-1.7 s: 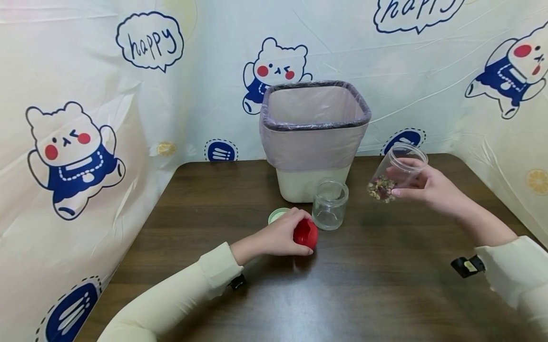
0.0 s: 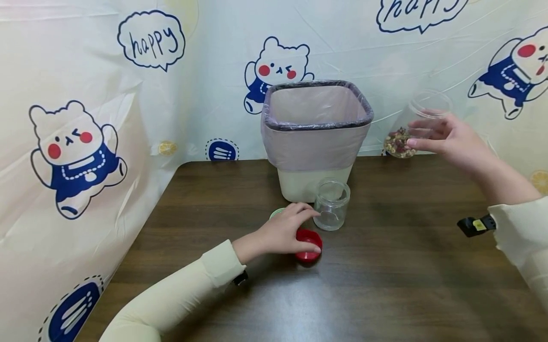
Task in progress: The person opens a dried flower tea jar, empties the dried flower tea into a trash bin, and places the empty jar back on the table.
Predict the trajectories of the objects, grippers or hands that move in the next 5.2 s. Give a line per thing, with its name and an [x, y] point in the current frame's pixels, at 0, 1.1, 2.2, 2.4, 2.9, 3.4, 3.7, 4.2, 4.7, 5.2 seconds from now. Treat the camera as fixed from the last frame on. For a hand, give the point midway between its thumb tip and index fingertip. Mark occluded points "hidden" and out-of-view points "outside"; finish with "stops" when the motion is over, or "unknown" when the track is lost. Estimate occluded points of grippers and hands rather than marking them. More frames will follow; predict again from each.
clear plastic tea jar: [418, 124] [417, 97] [403, 79] [400, 75] [388, 75] [378, 71] [371, 70] [362, 71] [357, 75] [355, 77]
left hand: [311, 232] [262, 138] [253, 104] [255, 104] stops
right hand: [405, 125] [405, 94] unknown

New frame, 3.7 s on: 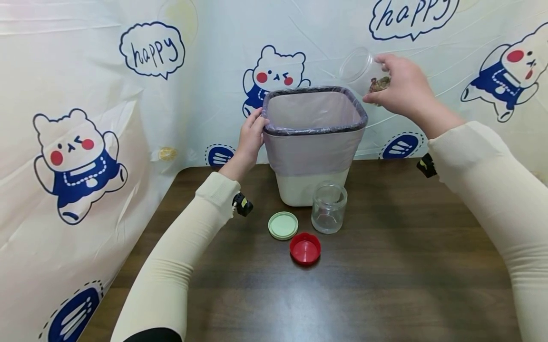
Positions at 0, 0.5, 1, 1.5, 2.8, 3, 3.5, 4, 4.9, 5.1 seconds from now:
clear plastic tea jar: [364, 76] [356, 77] [351, 81] [349, 83] [348, 88] stops
right hand: [363, 76] [357, 77] [354, 79] [354, 78] [353, 77] [353, 77] [351, 76] [350, 77] stops

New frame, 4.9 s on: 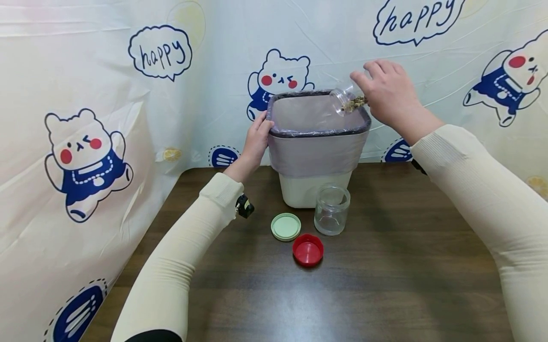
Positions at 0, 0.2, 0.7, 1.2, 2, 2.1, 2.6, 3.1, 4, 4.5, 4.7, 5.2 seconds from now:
right hand: [355, 82] [353, 83] [353, 83] [353, 83] [352, 84] [352, 83] [350, 82] [348, 84] [345, 84] [341, 85] [340, 87] [338, 90]

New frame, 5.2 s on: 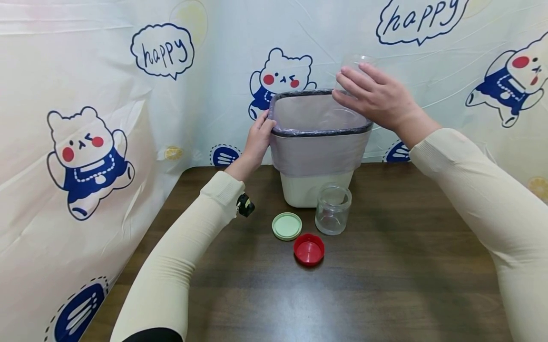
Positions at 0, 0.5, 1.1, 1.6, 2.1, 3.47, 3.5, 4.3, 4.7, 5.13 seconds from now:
clear plastic tea jar: [353, 89] [352, 89] [353, 88] [353, 89] [355, 89] [377, 86] [379, 86] [397, 102] [400, 117] [400, 138]
right hand: [341, 90] [340, 92] [338, 88] [343, 79] [356, 76] [372, 88] [372, 88] [388, 100] [389, 115] [389, 139]

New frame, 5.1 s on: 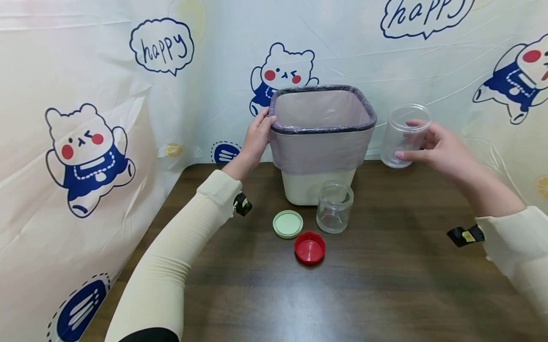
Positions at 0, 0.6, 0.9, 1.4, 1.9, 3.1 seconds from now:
clear plastic tea jar: [404, 136] [386, 171] [378, 188] [366, 210] [353, 230] [343, 240]
right hand: [393, 137] [378, 173] [369, 191] [356, 214] [345, 233] [336, 242]

